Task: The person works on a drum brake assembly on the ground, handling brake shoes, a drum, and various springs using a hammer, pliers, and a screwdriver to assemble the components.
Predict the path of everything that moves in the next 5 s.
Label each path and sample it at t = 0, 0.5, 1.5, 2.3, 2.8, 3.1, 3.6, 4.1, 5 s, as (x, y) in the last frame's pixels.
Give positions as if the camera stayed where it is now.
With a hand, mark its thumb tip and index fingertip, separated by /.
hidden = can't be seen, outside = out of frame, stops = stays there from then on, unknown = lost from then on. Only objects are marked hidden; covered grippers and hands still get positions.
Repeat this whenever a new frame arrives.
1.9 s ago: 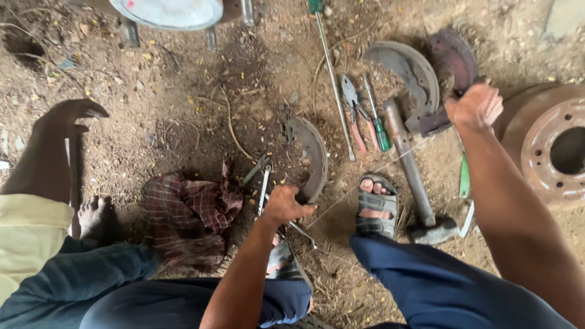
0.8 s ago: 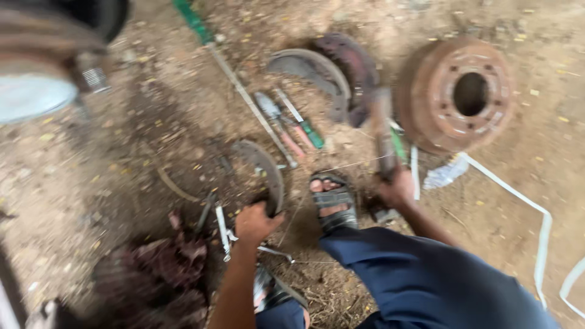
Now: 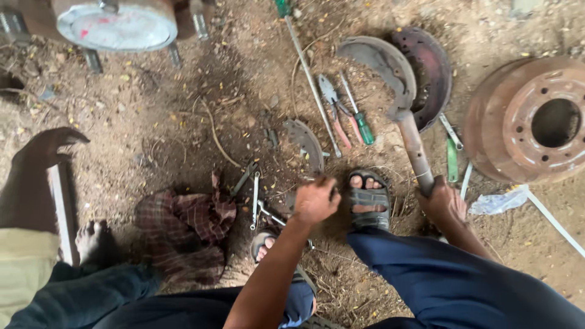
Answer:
grey brake shoe: (312, 154) (312, 154) (328, 154) (319, 129) (262, 127) (230, 122) (219, 146) (253, 154) (295, 142)
metal-handled hammer: (423, 178) (420, 176) (453, 191) (453, 203) stops
rusty brake drum: (539, 122) (539, 122) (539, 122) (576, 112) (550, 149) (382, 214) (319, 236) (326, 211) (349, 168)
left hand: (338, 192)/(331, 182) (412, 187)/(407, 184) (331, 166)/(309, 165) (329, 164)/(312, 162) (258, 184)/(241, 169) (251, 184)/(220, 120) (258, 201)/(217, 145) (274, 191)/(241, 144) (297, 188)/(260, 158)
right hand: (415, 192)/(435, 187) (408, 195)/(429, 187) (437, 211)/(455, 208) (506, 142)/(532, 137) (491, 115)/(476, 110) (380, 157)/(369, 148) (304, 253)/(332, 223) (291, 231)/(321, 201) (324, 207)/(343, 186)

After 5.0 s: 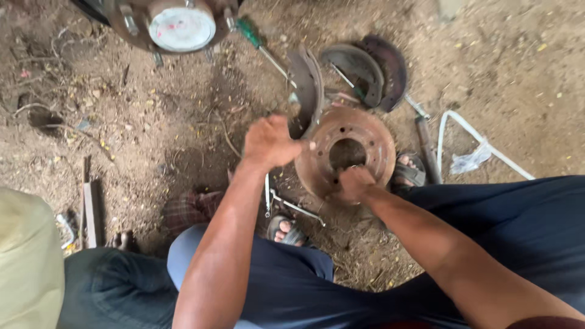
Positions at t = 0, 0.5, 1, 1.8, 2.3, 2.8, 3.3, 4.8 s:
grey brake shoe: (310, 96) (350, 159) (359, 158) (351, 160) (360, 163) (356, 164) (356, 164) (360, 161)
metal-handled hammer: (430, 155) (430, 155) (434, 157) (450, 168) (464, 178) (389, 151) (381, 148) (453, 145)
left hand: (312, 146)/(281, 135) (339, 191)/(328, 167) (341, 189)/(329, 164) (351, 178)/(336, 159) (355, 180)/(342, 161) (356, 178)/(343, 160) (354, 181)/(343, 160) (359, 147)/(339, 159)
right hand: (331, 199)/(343, 180) (453, 104)/(448, 70) (429, 185)/(443, 181) (445, 190)/(456, 183) (452, 188)/(463, 177) (398, 167)/(404, 160) (387, 158)/(398, 154) (428, 168)/(435, 169)

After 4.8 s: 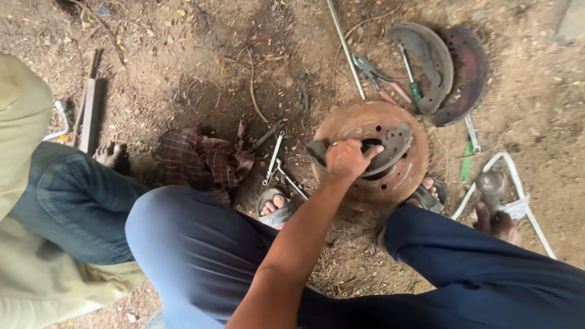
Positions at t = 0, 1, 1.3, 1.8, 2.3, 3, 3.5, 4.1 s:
dark reddish brake shoe: (473, 77) (473, 77) (480, 84) (440, 96) (280, 45) (199, 26) (189, 36) (261, 87)
metal-handled hammer: (492, 199) (513, 221) stops
left hand: (383, 148)/(355, 151) (318, 129)/(305, 112) (323, 151)/(317, 125) (395, 120)/(379, 100) (297, 24)/(292, 18) (203, 11)/outside (182, 10)/outside (281, 84)/(269, 51)
right hand: (445, 199)/(452, 202) (463, 154)/(468, 156) (467, 111)/(468, 116) (513, 120)/(493, 108) (453, 129)/(446, 100) (433, 172)/(419, 129) (428, 176)/(409, 133) (444, 181)/(428, 133)

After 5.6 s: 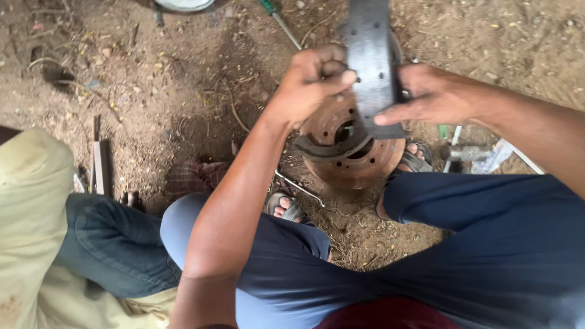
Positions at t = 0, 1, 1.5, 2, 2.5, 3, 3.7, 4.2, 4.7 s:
dark reddish brake shoe: (372, 66) (423, 73) (431, 77) stops
flat pointed metal file: hidden (261, 143) (261, 143) (264, 135) (260, 136) (311, 75) (362, 98) (355, 99) (344, 95)
left hand: (351, 79)/(350, 69) (249, 89)/(238, 76) (255, 163)/(239, 147) (256, 161)/(245, 147) (247, 161)/(240, 156) (303, 102)/(300, 91) (356, 121)/(354, 113) (352, 120)/(352, 113) (342, 118)/(342, 107)
right hand: (379, 126)/(363, 103) (422, 96)/(440, 89) (469, 135)/(477, 127) (448, 173)/(450, 166) (428, 149)/(429, 141) (453, 167)/(455, 163) (446, 189)/(465, 183) (451, 190)/(469, 185) (454, 187)/(471, 185)

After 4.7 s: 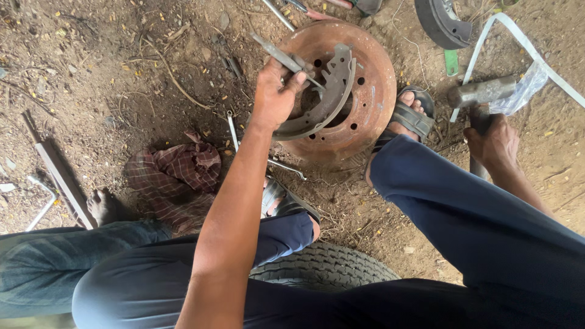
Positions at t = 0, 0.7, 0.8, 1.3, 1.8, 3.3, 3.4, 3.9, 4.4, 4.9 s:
metal-handled hammer: (481, 115) (483, 113) (485, 109) (488, 49) (458, 54) (409, 103) (411, 100) (383, 133) (390, 123) (394, 121)
flat pointed metal file: (285, 60) (300, 63) (297, 63) (296, 66) (301, 67) (310, 65) (317, 65) (333, 80) (328, 82) (316, 69)
left hand: (304, 77)/(300, 63) (317, 80)/(315, 68) (315, 77)/(312, 64) (317, 72)/(313, 58) (314, 56)/(305, 45) (318, 72)/(320, 59) (322, 72)/(325, 60) (325, 80)/(327, 72) (326, 78)/(333, 59) (328, 75)/(328, 62)
right hand: (468, 132)/(491, 125) (482, 126)/(487, 129) (488, 133)/(501, 128) (496, 76)/(512, 63) (481, 70)/(491, 60) (449, 95)/(430, 59) (441, 92)/(425, 60) (415, 116)/(426, 71) (415, 105)/(425, 71) (422, 114)/(430, 66)

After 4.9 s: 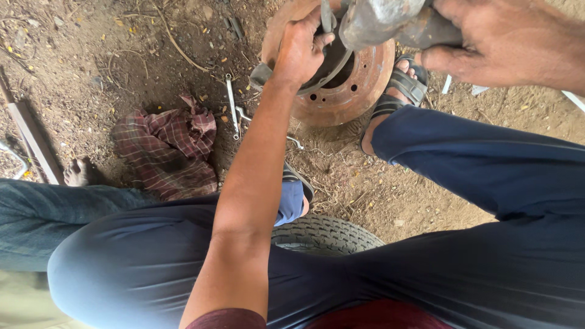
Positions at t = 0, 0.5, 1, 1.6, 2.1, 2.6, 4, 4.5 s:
metal-handled hammer: (422, 26) (425, 24) (424, 20) (425, 18) (425, 19) (420, 13) (435, 9) (427, 16)
flat pointed metal file: (326, 16) (328, 17) (334, 26) (331, 19) (329, 17) (331, 22) (331, 16) (334, 29)
left hand: (330, 37)/(332, 21) (332, 38)/(332, 22) (332, 40)/(337, 16) (333, 38)/(334, 19) (331, 37)/(332, 12) (334, 38)/(334, 9) (334, 40)/(334, 14) (337, 44)/(337, 23)
right hand: (427, 61)/(435, 15) (429, 56)/(439, 21) (427, 55)/(437, 21) (426, 52)/(442, 22) (426, 55)/(439, 22) (423, 52)/(435, 29) (434, 46)/(445, 26) (423, 54)/(427, 32)

